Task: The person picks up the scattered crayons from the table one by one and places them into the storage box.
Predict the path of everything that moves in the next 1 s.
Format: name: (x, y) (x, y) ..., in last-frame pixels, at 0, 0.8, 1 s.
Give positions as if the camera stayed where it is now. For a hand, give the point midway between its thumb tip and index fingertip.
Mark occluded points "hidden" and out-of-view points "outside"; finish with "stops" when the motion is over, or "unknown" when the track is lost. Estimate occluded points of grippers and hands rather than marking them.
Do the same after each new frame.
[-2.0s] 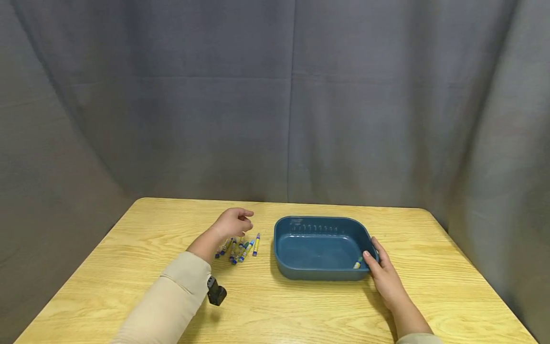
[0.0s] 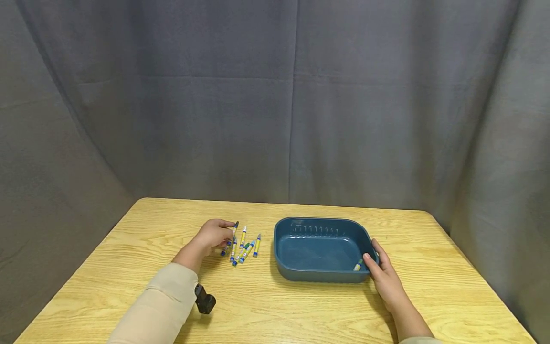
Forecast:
black-tipped crayon: (234, 231) (292, 225) hidden
left hand: (237, 227) (291, 221) unknown

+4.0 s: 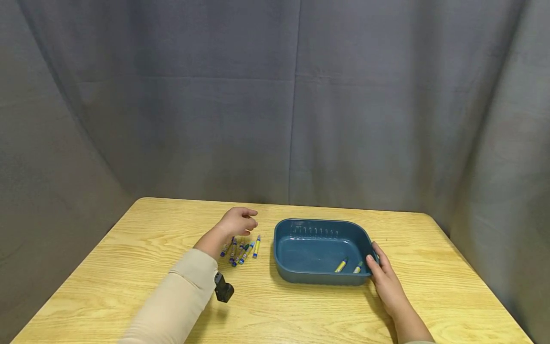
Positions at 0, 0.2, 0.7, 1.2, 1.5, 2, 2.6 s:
blue-tipped crayon: (227, 247) (227, 247) (227, 247) (229, 244) (228, 243) (234, 237) (259, 225)
left hand: (259, 216) (246, 219) (232, 231) (233, 238) (232, 239) (237, 232) (262, 221)

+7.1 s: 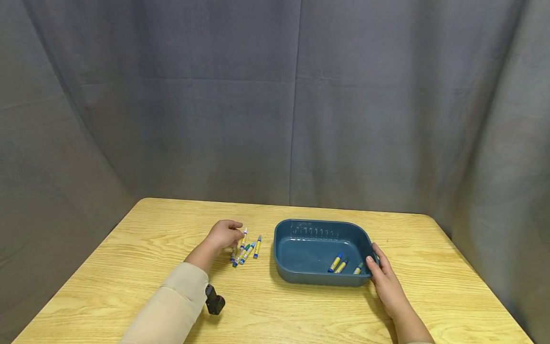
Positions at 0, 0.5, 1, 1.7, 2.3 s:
lavender-tipped crayon: (234, 252) (234, 252) (234, 250) (245, 235) (289, 225)
left hand: (246, 228) (239, 240) (238, 243) (250, 230) (288, 221)

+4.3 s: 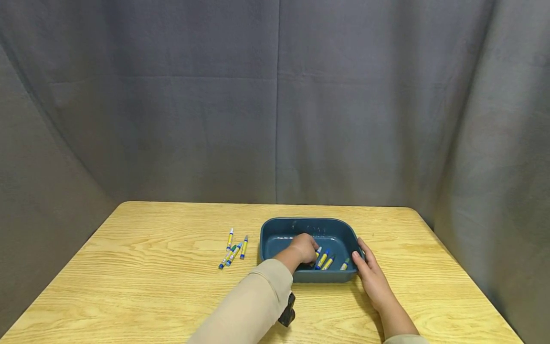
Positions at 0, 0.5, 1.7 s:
left hand: (315, 249) (314, 249) (249, 217)

